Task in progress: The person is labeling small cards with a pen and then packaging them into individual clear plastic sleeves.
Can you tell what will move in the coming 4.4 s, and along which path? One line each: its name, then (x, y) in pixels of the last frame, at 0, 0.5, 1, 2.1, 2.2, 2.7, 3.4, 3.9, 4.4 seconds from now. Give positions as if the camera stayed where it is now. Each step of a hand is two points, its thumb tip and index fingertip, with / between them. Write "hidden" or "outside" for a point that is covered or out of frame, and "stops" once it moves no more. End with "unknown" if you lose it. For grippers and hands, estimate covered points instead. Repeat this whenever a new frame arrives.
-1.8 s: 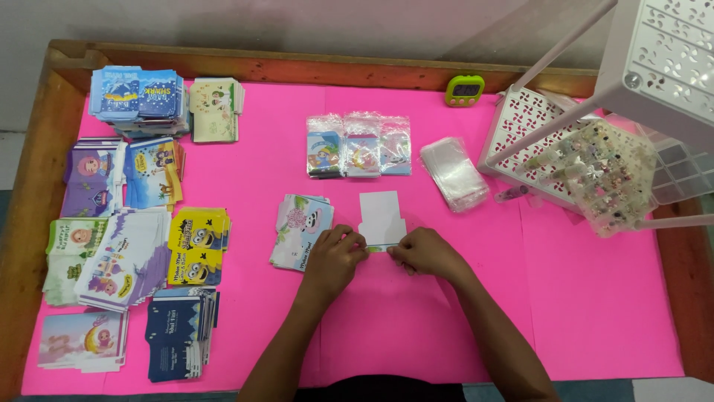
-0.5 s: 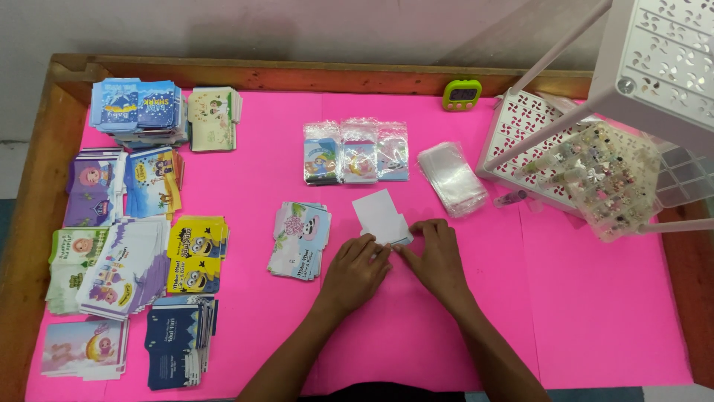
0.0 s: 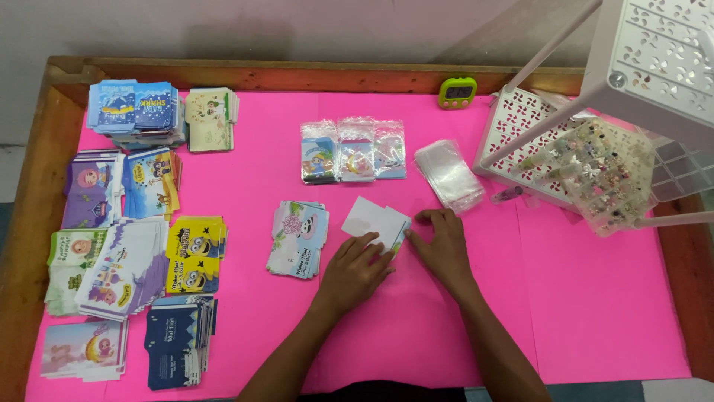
panda-print paper envelope card with white back: (376, 223) (372, 231) (372, 233) (376, 243) stops
left hand: (393, 267)/(393, 253) (404, 278)/(398, 261) (406, 282)/(402, 260) (401, 257)/(395, 229) (398, 255)/(391, 228) (396, 254)/(391, 227) (395, 254)/(390, 229) (395, 254)/(389, 229) (395, 254)/(384, 227)
right hand: (407, 235)/(417, 219) (401, 234)/(414, 216) (398, 225)/(413, 217) (398, 234)/(400, 223) (397, 234)/(399, 224) (398, 234)/(399, 222) (418, 230)/(403, 230) stops

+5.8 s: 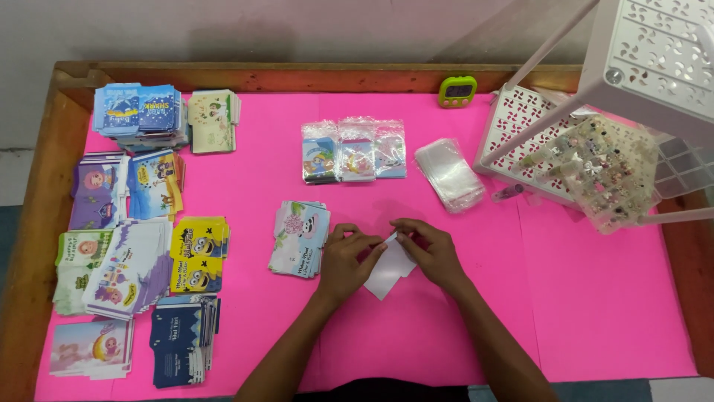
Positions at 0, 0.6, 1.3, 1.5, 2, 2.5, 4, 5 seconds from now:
panda-print paper envelope card with white back: (389, 266) (384, 274) (384, 276) (384, 277) (385, 272) (385, 280) (398, 264) (382, 280)
left hand: (385, 246)/(382, 242) (384, 250)/(383, 247) (383, 250)/(380, 247) (382, 253)/(379, 251) (381, 247)/(380, 245) (379, 253)/(382, 247) (382, 254)/(380, 255) (380, 260)/(380, 257)
right hand: (398, 238)/(393, 225) (391, 241)/(386, 245) (391, 240)/(386, 241) (391, 241)/(385, 244) (395, 237)/(390, 241) (390, 243)/(386, 244) (409, 230)/(406, 232) (389, 258)/(388, 263)

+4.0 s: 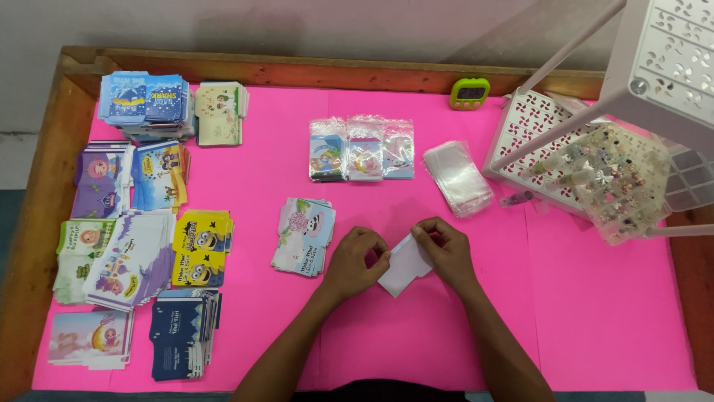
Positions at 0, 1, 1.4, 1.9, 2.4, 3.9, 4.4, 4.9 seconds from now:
panda-print paper envelope card with white back: (404, 265) (387, 280) (385, 280) (387, 278) (398, 212) (404, 214) (399, 216) (385, 224)
left hand: (388, 254)/(386, 255) (386, 261)/(386, 257) (380, 256)/(383, 255) (378, 255)/(380, 254) (374, 233)/(348, 202) (394, 245)/(386, 243) (396, 249)/(387, 242) (397, 251)/(380, 244)
right hand: (417, 231)/(413, 233) (395, 258)/(393, 264) (399, 263)/(402, 269) (416, 247)/(409, 245) (418, 230)/(416, 222) (406, 230)/(403, 250) (407, 223)/(403, 245) (403, 238)/(403, 210)

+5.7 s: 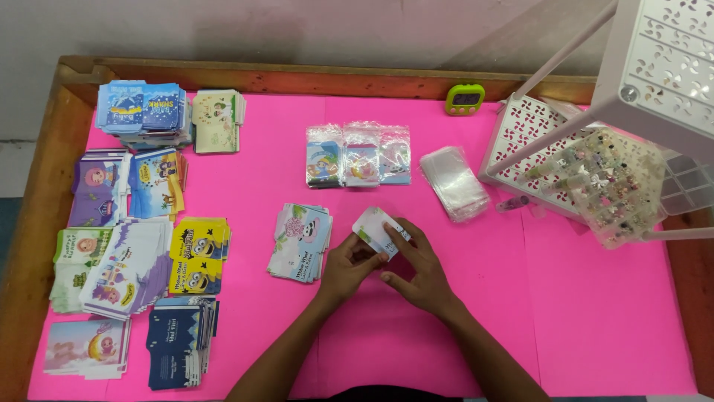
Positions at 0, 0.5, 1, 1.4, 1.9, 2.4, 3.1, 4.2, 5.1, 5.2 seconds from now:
panda-print paper envelope card with white back: (379, 232) (375, 234) (388, 237) (389, 235) (392, 238) (392, 237) (386, 234) (392, 243) stops
left hand: (393, 254)/(383, 245) (380, 245)/(375, 250) (379, 246)/(375, 240) (380, 244)/(375, 235) (380, 246)/(377, 237) (377, 245)/(377, 236) (373, 242)/(370, 235) (377, 247)/(377, 239) stops
right hand: (377, 274)/(386, 225) (393, 257)/(400, 217) (391, 250)/(396, 240) (387, 254)/(393, 237) (390, 253)/(395, 242) (391, 252)/(398, 243) (390, 256)/(395, 241) (392, 249)/(397, 234) (396, 242)/(399, 243) (396, 241)/(400, 243)

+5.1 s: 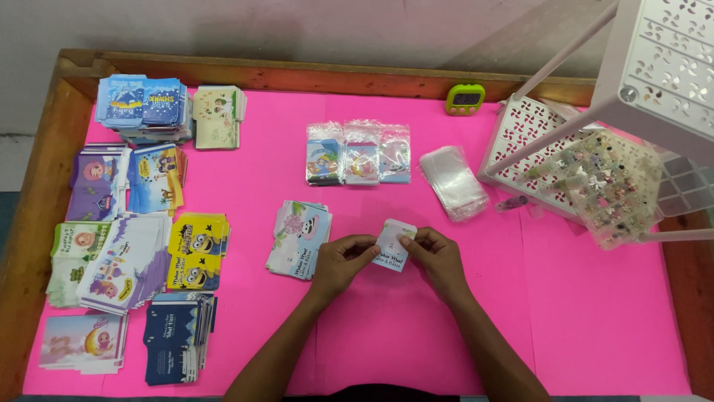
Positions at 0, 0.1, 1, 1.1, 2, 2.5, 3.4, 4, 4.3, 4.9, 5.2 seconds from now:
panda-print paper envelope card with white back: (394, 245) (394, 245) (393, 246) (393, 247) (394, 249) (389, 253) (394, 256) (393, 260) (386, 266) (378, 271) (367, 257)
left hand: (379, 249)/(379, 241) (379, 249)/(379, 241) (377, 248)/(378, 241) (378, 249)/(379, 242) (378, 250)/(380, 243) (376, 243)/(377, 239) (375, 248)/(374, 250) (382, 253)/(370, 238) (382, 248)/(378, 251) (372, 241)/(372, 246) (353, 230)/(355, 236)
right hand: (395, 240)/(398, 241) (394, 239)/(398, 242) (396, 239)/(402, 242) (396, 238)/(402, 243) (402, 240)/(409, 248) (398, 243)/(399, 241) (403, 236)/(395, 237) (400, 238)/(392, 241) (390, 245)/(383, 248) (391, 256)/(392, 264) (392, 256)/(395, 264)

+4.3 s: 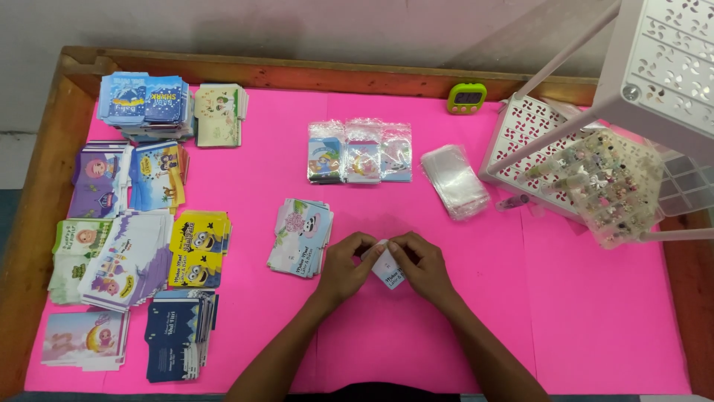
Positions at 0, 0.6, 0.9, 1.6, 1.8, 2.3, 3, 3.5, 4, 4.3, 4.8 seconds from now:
panda-print paper envelope card with white back: (388, 264) (380, 269) (369, 255) (390, 255) (387, 265) (389, 280) (383, 262) (378, 267) (377, 275) (377, 283) (358, 253)
left hand: (383, 246)/(380, 249) (374, 239)/(374, 244) (355, 228)/(357, 234) (371, 239)/(373, 230) (381, 245)/(379, 236) (384, 253)/(383, 257) (369, 236)/(369, 237) (375, 245)/(369, 232) (383, 252)/(381, 248) (385, 253)/(383, 254) (345, 224)/(348, 231)
right hand: (392, 243)/(384, 246) (392, 254)/(394, 262) (394, 254)/(397, 262) (399, 241)/(391, 242) (391, 251)/(386, 251) (389, 256)/(388, 263) (388, 256)/(387, 248) (382, 260)/(384, 251) (388, 256)/(383, 258) (389, 256)/(385, 267) (391, 251)/(386, 252)

